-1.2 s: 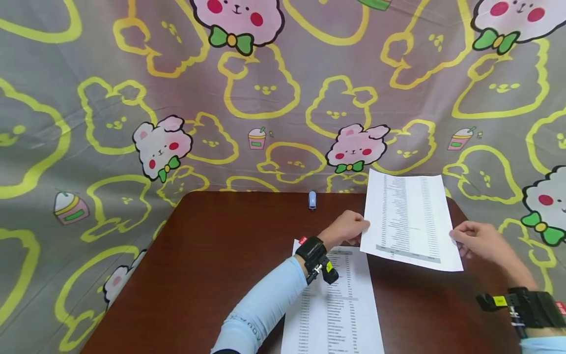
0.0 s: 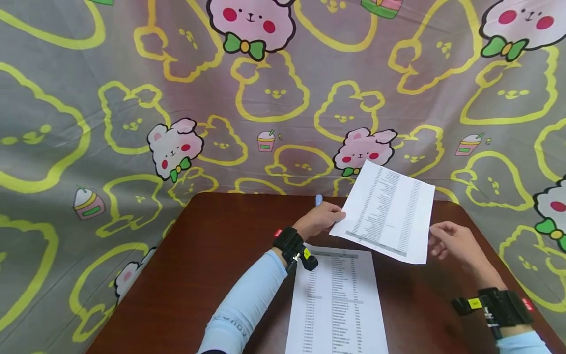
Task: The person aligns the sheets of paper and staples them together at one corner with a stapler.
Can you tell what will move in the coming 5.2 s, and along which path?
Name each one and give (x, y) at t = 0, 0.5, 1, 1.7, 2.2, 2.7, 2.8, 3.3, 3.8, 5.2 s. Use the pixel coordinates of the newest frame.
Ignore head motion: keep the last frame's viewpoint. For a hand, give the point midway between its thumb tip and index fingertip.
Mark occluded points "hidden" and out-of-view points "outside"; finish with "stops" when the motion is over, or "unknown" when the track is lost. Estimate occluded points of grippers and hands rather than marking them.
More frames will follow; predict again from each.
printed paper sheet: (387, 211) (389, 230) (386, 224) (383, 212) (382, 219) (373, 251) (368, 255) (358, 270) (354, 280) (346, 250)
left hand: (332, 216) (329, 225) (322, 217) (320, 220) (312, 221) (304, 226) (303, 227) (299, 230) (302, 233) (280, 216)
right hand: (413, 225) (424, 202) (424, 205) (423, 208) (419, 211) (405, 213) (400, 214) (371, 235) (357, 240) (355, 232)

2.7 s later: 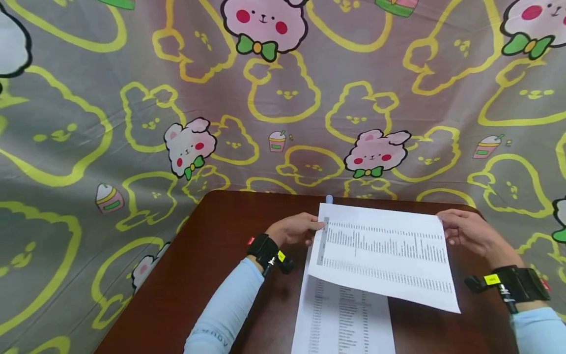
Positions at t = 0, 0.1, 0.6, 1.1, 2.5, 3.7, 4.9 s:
printed paper sheet: (383, 253) (377, 257) (367, 272) (362, 282) (355, 251) (350, 289) (347, 307)
left hand: (313, 226) (312, 226) (308, 230) (311, 233) (290, 216) (298, 237) (300, 252)
right hand: (417, 215) (412, 217) (381, 237) (367, 242) (364, 233) (367, 284) (371, 307)

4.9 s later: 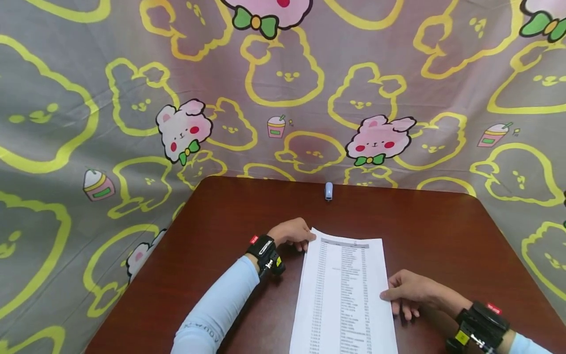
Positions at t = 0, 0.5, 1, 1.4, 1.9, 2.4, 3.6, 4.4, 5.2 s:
printed paper sheet: (345, 295) (343, 296) (342, 293) (343, 294) (343, 294) (342, 284) (346, 241) (344, 203) (340, 202)
left hand: (298, 240) (298, 241) (293, 239) (295, 236) (297, 242) (299, 231) (292, 193) (290, 173) (290, 179)
right hand: (370, 296) (371, 294) (372, 286) (376, 258) (371, 253) (368, 247) (373, 210) (375, 195) (362, 201)

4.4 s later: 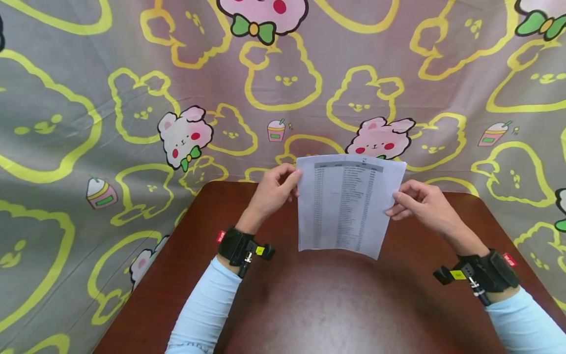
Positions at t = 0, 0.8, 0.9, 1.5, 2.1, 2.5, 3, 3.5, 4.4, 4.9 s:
printed paper sheet: (345, 206) (340, 205) (340, 204) (339, 205) (341, 205) (342, 207) (345, 235) (344, 259) (342, 283) (343, 283)
left hand: (290, 177) (290, 183) (291, 184) (286, 188) (289, 190) (288, 187) (288, 196) (290, 220) (290, 242) (289, 244)
right hand: (376, 196) (362, 203) (361, 204) (362, 205) (364, 204) (367, 202) (367, 212) (363, 235) (359, 255) (359, 257)

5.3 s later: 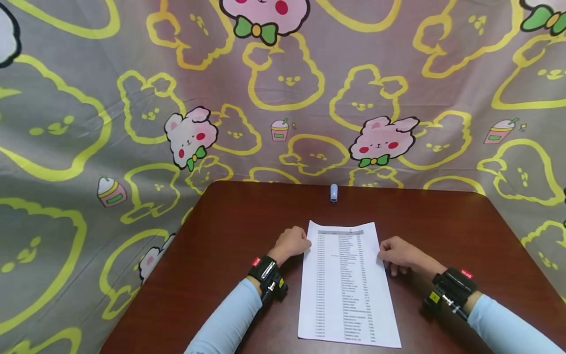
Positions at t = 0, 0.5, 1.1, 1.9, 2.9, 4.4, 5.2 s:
left hand: (292, 242) (291, 242) (290, 230) (298, 209) (299, 201) (310, 194) (311, 194)
right hand: (363, 255) (363, 257) (366, 249) (344, 223) (325, 208) (320, 194) (323, 198)

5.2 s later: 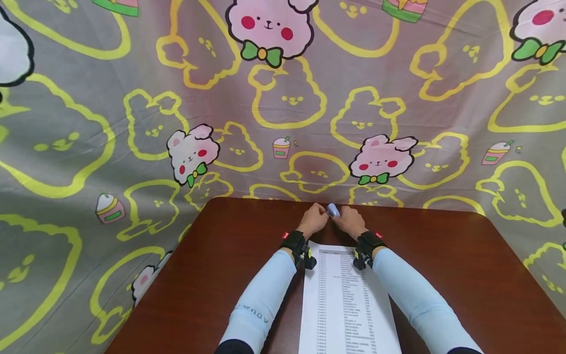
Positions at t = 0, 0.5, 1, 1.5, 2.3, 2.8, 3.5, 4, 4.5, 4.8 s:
small light blue stapler: (333, 210) (332, 213) (345, 221) (355, 228) (369, 237) stops
left hand: (312, 212) (315, 207) (327, 218) (338, 226) (352, 232) (352, 234) (294, 238) (298, 243) (298, 238) (299, 236)
right hand: (323, 216) (324, 216) (335, 215) (342, 217) (352, 224) (354, 223) (373, 231) (374, 231) (371, 238) (369, 240)

